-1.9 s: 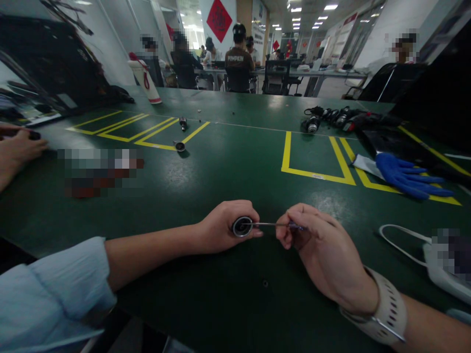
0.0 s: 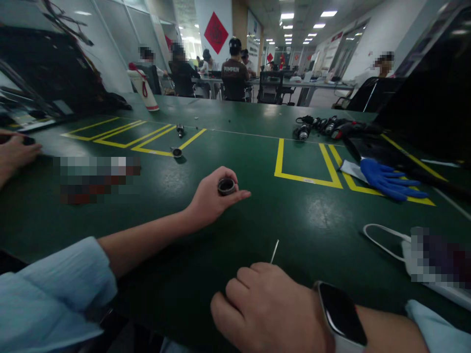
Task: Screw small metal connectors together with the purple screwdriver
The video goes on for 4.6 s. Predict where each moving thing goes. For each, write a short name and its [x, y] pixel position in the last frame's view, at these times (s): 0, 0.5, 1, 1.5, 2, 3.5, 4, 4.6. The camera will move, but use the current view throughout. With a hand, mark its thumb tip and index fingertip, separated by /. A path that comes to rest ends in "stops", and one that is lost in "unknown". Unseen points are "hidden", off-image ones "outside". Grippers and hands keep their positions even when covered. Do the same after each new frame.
purple screwdriver: [274, 256] [273, 253] [271, 249] [270, 251] [272, 254] [295, 249] [292, 234] [278, 257]
round metal connector: [226, 186] [305, 146] [304, 152] [304, 158] stops
round metal connector: [177, 153] [177, 153] [177, 153] [177, 153] [175, 152] [245, 213] [234, 216] [239, 224]
left hand: [252, 196]/[238, 186] [312, 154]/[308, 148] [322, 164]/[321, 159] [295, 180]/[301, 166] [177, 154]/[175, 146] [245, 222]/[248, 209] [249, 227]/[243, 217] [250, 231]/[242, 224]
right hand: [219, 314]/[216, 308] [220, 310]/[225, 306] [214, 307]/[216, 307] [218, 306]/[221, 305] [225, 322]/[222, 306] [280, 255]/[274, 246] [287, 231]/[282, 231] [273, 258]/[266, 268]

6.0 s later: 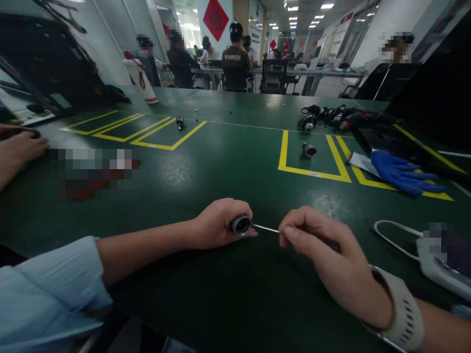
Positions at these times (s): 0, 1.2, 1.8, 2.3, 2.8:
purple screwdriver: [294, 235] [278, 228] [293, 242] [284, 250] [297, 258]
round metal connector: [241, 226] [236, 218] [236, 216] [234, 213] [233, 213]
left hand: [254, 236]/[245, 227] [255, 230]/[243, 225] [252, 224]/[241, 220] stops
right hand: [284, 229]/[282, 243] [283, 222]/[278, 232] [284, 237]/[280, 253] [278, 256]/[266, 257] [288, 269]/[281, 263]

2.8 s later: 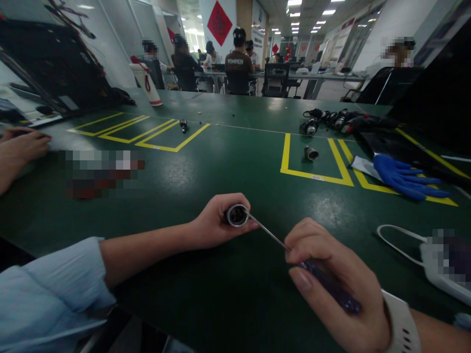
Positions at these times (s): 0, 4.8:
purple screwdriver: [302, 260] [325, 157]
right hand: [292, 271]/[286, 265] [322, 164]/[324, 153]

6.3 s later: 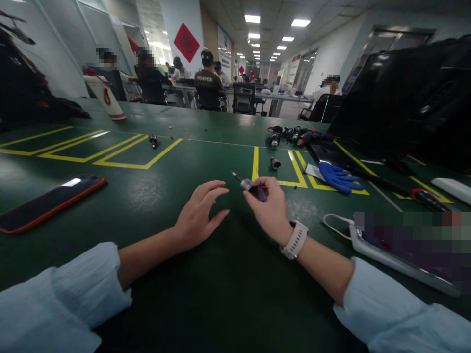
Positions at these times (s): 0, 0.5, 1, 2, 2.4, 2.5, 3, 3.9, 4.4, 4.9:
purple screwdriver: [259, 192] [247, 205] [289, 180] [244, 235] [246, 232] [246, 232] [262, 218] [269, 224] [262, 226] [263, 225]
round metal connector: [247, 184] [223, 214] [221, 209] [223, 222] [221, 220] [222, 219] [215, 205] [223, 216] stops
tiny metal nut: hidden hidden hidden hidden hidden hidden [235, 235] [235, 235] [235, 235] [223, 219]
left hand: [225, 210]/[230, 193] [222, 220]/[232, 205] [223, 216]/[230, 201] [228, 235]/[236, 214] [227, 234]/[240, 218] [227, 234]/[240, 217] [216, 206]/[224, 194] [225, 223]/[231, 207] [224, 225]/[233, 206] [224, 224]/[229, 204]
right hand: [250, 190]/[253, 185] [239, 205]/[237, 203] [283, 181]/[284, 177] [235, 247]/[230, 233] [237, 242]/[233, 231] [238, 240]/[234, 230] [254, 219]/[244, 217] [256, 221]/[257, 235] [249, 224]/[251, 238] [256, 224]/[250, 230]

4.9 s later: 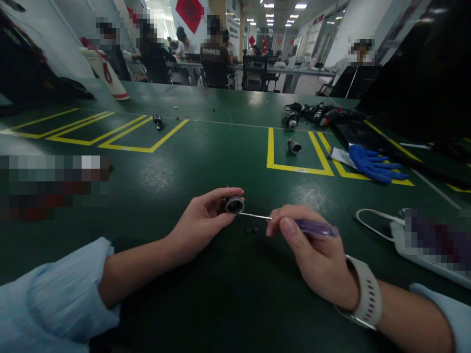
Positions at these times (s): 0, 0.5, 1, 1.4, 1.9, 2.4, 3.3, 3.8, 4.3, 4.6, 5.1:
purple screwdriver: [291, 224] [276, 244] [273, 249] [303, 234] [283, 223] [293, 222] [274, 253] [302, 253] [290, 219] [289, 213] [285, 224]
tiny metal nut: [249, 230] [249, 230] [249, 230] [249, 230] [249, 230] [238, 219] hidden hidden hidden hidden hidden
right hand: [281, 222]/[273, 230] [259, 244]/[250, 244] [256, 250]/[246, 249] [279, 230]/[273, 241] [269, 220]/[270, 238] [282, 221]/[275, 232] [260, 251]/[248, 250] [276, 244]/[271, 253] [275, 213]/[276, 232] [278, 201]/[278, 220] [274, 226]/[264, 229]

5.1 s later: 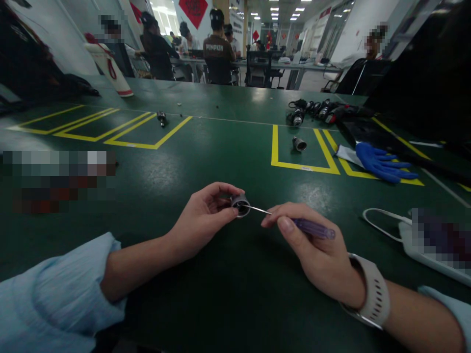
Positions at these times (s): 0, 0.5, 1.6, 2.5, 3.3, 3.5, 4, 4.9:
purple screwdriver: [291, 222] [280, 236] [273, 247] [278, 245] [275, 246] [274, 247] [273, 248] [280, 253]
left hand: [244, 212]/[242, 196] [241, 208]/[243, 198] [237, 206]/[245, 198] [239, 210]/[245, 198] [239, 212]/[247, 201] [238, 212]/[246, 201] [239, 212]/[246, 202] [235, 206]/[242, 198]
right hand: [280, 223]/[269, 226] [267, 239]/[254, 235] [260, 248]/[249, 245] [264, 247]/[251, 243] [261, 248]/[248, 245] [259, 251]/[248, 246] [260, 248]/[247, 248] [268, 255]/[254, 250]

